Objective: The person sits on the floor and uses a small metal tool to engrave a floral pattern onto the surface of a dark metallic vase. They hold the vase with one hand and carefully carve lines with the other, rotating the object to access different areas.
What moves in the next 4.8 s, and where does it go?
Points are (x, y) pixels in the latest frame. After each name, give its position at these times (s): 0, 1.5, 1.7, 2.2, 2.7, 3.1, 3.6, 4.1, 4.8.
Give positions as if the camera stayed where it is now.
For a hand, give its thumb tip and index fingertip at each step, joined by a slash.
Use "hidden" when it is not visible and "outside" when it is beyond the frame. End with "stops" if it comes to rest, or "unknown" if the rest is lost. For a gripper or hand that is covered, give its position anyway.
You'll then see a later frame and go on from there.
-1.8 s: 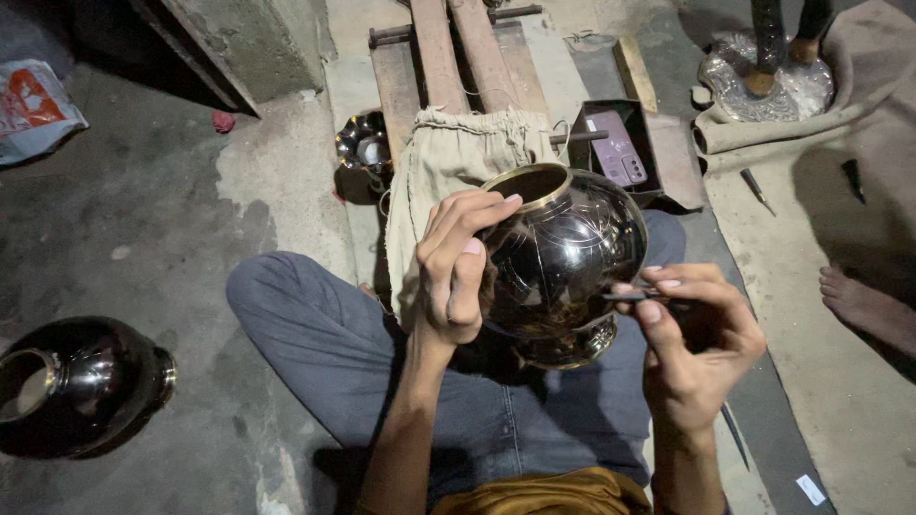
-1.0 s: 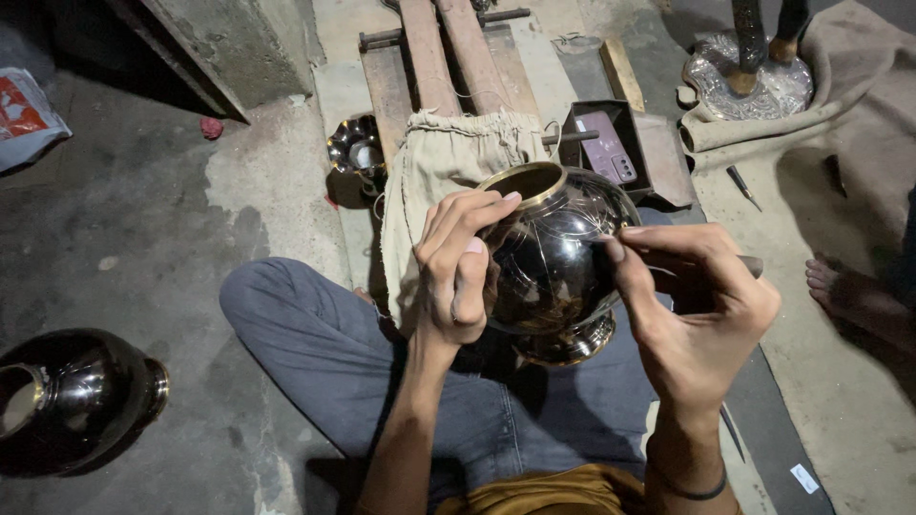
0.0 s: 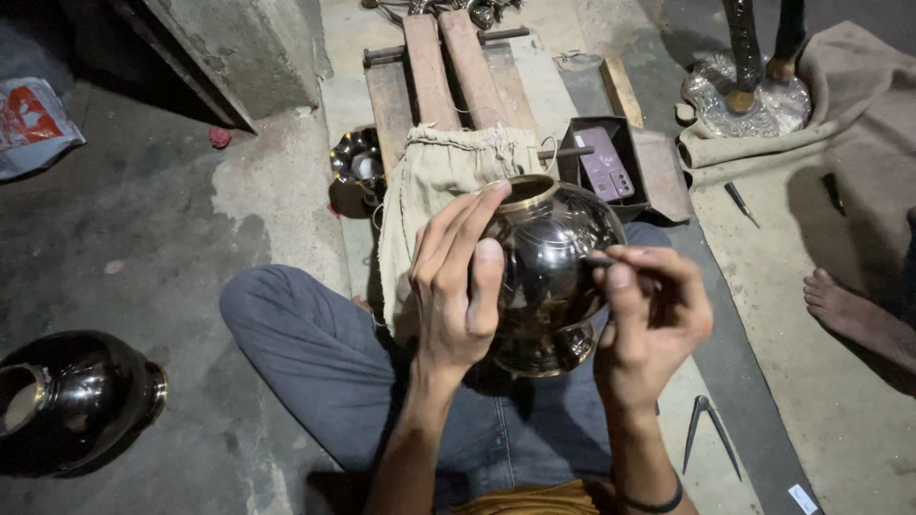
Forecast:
dark engraved metal vase with brass rim: (544, 269) (491, 267) (488, 266) (485, 264) (513, 261) (530, 260) (519, 259) (525, 262) (517, 262)
small metal engraving tool: (630, 266) (699, 250) (694, 240) (662, 213) (626, 180) (632, 183) (628, 177) (623, 202) (605, 205)
left hand: (489, 239)/(501, 187) (400, 209)/(447, 179) (396, 209)/(443, 181) (394, 207)/(440, 181) (431, 207)/(464, 179) (465, 211)/(482, 175) (642, 310)/(680, 283) (479, 208)/(505, 184) (479, 205)/(511, 183)
right hand: (616, 270)/(627, 258) (694, 251)/(711, 243) (691, 237)/(698, 235) (660, 213)/(669, 206) (621, 179)/(629, 164) (632, 181)/(639, 170) (629, 172)/(638, 164) (595, 205)/(605, 195) (549, 218)/(556, 202)

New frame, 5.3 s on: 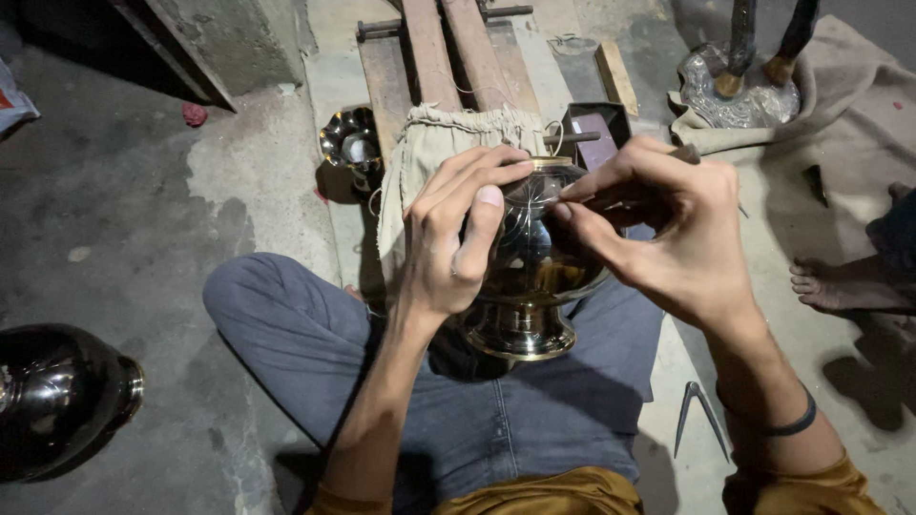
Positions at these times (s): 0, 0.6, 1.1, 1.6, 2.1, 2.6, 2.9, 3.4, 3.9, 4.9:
small metal engraving tool: (621, 183) (617, 181) (617, 175) (616, 172) (613, 170) (616, 172) (613, 165) (607, 169) (623, 178) (607, 170)
left hand: (491, 189)/(521, 163) (489, 190)/(521, 165) (450, 187)/(518, 162) (453, 181)/(516, 159) (450, 181)/(513, 159) (453, 180)/(513, 159) (451, 180)/(514, 160) (448, 178)/(514, 160) (451, 175)/(512, 160) (451, 170)/(513, 159)
right hand: (568, 212)/(577, 192) (571, 215)/(572, 193) (566, 208)/(571, 187) (579, 211)/(578, 186) (576, 216)/(576, 192) (580, 218)/(580, 200) (592, 231)/(588, 214) (591, 233)/(585, 214) (582, 231)/(584, 207) (573, 225)/(577, 208)

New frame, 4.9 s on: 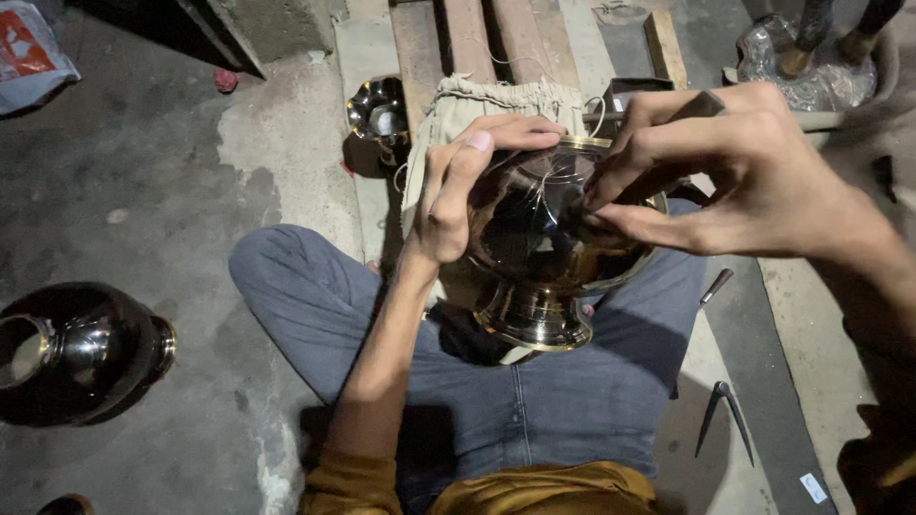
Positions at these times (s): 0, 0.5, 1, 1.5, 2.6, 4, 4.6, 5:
small metal engraving tool: (651, 154) (827, 152) (719, 190) (676, 182) (630, 155) (627, 150) (657, 236) (663, 235)
left hand: (480, 148)/(548, 139) (456, 164)/(519, 156) (454, 157)/(516, 151) (486, 157)/(532, 145) (485, 152)/(540, 143) (482, 150)/(534, 144) stops
right hand: (609, 213)/(614, 195) (820, 163)/(847, 152) (717, 199)/(741, 172) (624, 214)/(630, 183) (592, 213)/(594, 187) (594, 215)/(593, 197) (603, 257)/(608, 228) (601, 262)/(607, 243)

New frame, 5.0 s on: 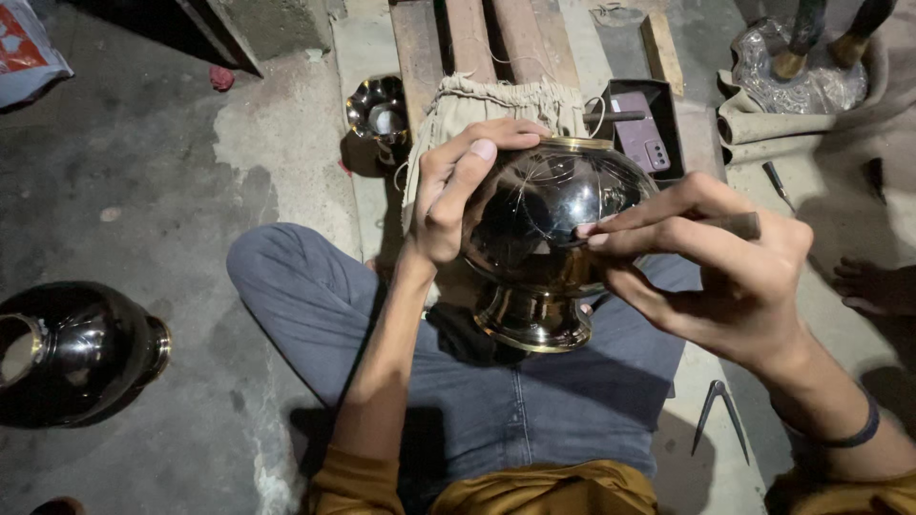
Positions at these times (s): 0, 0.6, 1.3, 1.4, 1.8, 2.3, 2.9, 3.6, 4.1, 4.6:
small metal engraving tool: (664, 233) (658, 246) (671, 263) (673, 267) (683, 283) (699, 261) (761, 260) hidden hidden (670, 217)
left hand: (482, 150)/(532, 145) (480, 150)/(530, 144) (481, 151)/(530, 143) (480, 150)/(530, 143) (479, 150)/(529, 142) (478, 153)/(526, 145) (470, 157)/(516, 147) (455, 162)/(500, 154) (462, 162)/(504, 152) (510, 180)/(545, 162)
right hand: (603, 261)/(609, 241) (597, 272)/(599, 250) (609, 291)/(616, 275) (613, 290)/(624, 277) (622, 298)/(625, 284) (642, 288)/(649, 267) (698, 276)/(701, 253) outside (666, 425)/(680, 414) (608, 237)/(615, 212)

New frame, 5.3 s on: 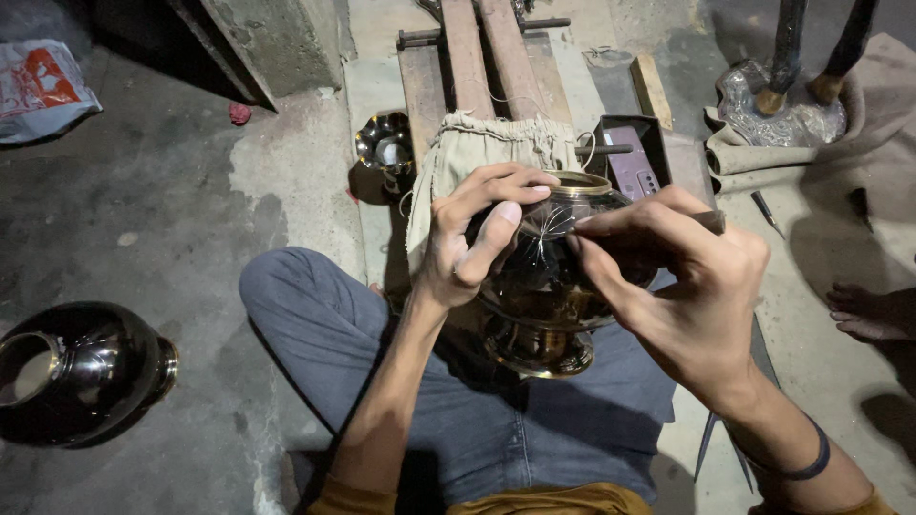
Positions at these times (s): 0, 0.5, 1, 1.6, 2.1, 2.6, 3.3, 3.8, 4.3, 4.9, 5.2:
small metal engraving tool: (644, 229) (642, 225) (640, 218) (634, 218) (631, 215) (631, 216) (640, 215) (629, 218) (625, 208) (619, 205) (670, 257)
left hand: (509, 213)/(539, 194) (509, 213)/(539, 194) (507, 215)/(537, 195) (504, 213)/(536, 196) (501, 208)/(533, 194) (499, 207)/(534, 193) (497, 204)/(530, 188) (492, 202)/(527, 189) (493, 201)/(529, 189) (489, 201)/(525, 191) (486, 197)/(519, 185)
right hand: (587, 246)/(595, 220) (586, 246)/(590, 224) (591, 257)/(590, 232) (586, 255)/(586, 230) (592, 259)/(593, 236) (592, 264)/(596, 243) (595, 260)/(593, 240) (585, 262)/(589, 240) (594, 264)/(600, 230) (603, 260)/(598, 245) (618, 272)/(620, 254)

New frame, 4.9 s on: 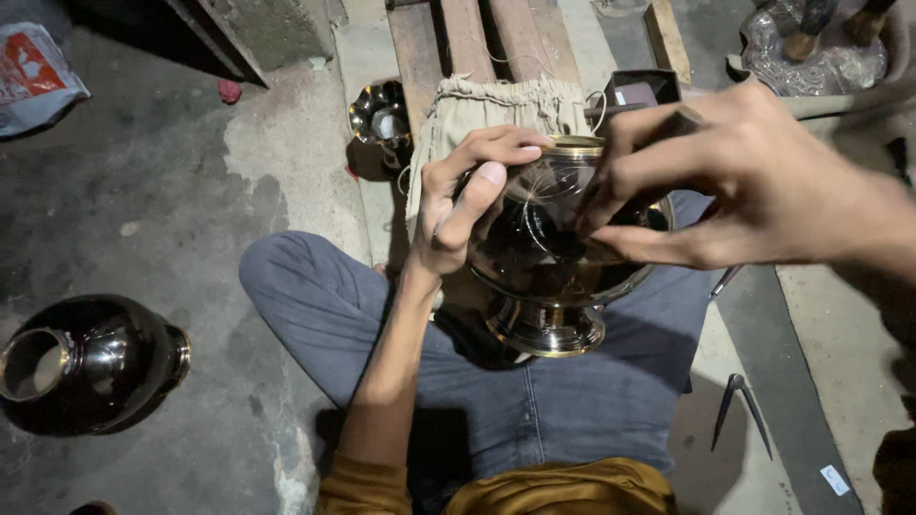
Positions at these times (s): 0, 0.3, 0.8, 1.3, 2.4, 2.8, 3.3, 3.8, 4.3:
small metal engraving tool: (634, 172) (690, 228) (679, 237) (675, 229) (677, 237) (686, 249) (680, 245) (688, 260) (691, 257)
left hand: (492, 174)/(530, 160) (487, 170)/(523, 154) (489, 168)/(523, 155) (486, 166)/(521, 155) (484, 168)/(520, 151) (484, 166)/(520, 151) stops
right hand: (617, 233)/(611, 216) (632, 246)/(634, 227) (610, 257)/(610, 234) (610, 255)/(616, 236) (618, 278)/(629, 261) (615, 288)/(619, 265) (612, 269)/(614, 245) (618, 294)/(626, 271) (636, 281)/(642, 265)

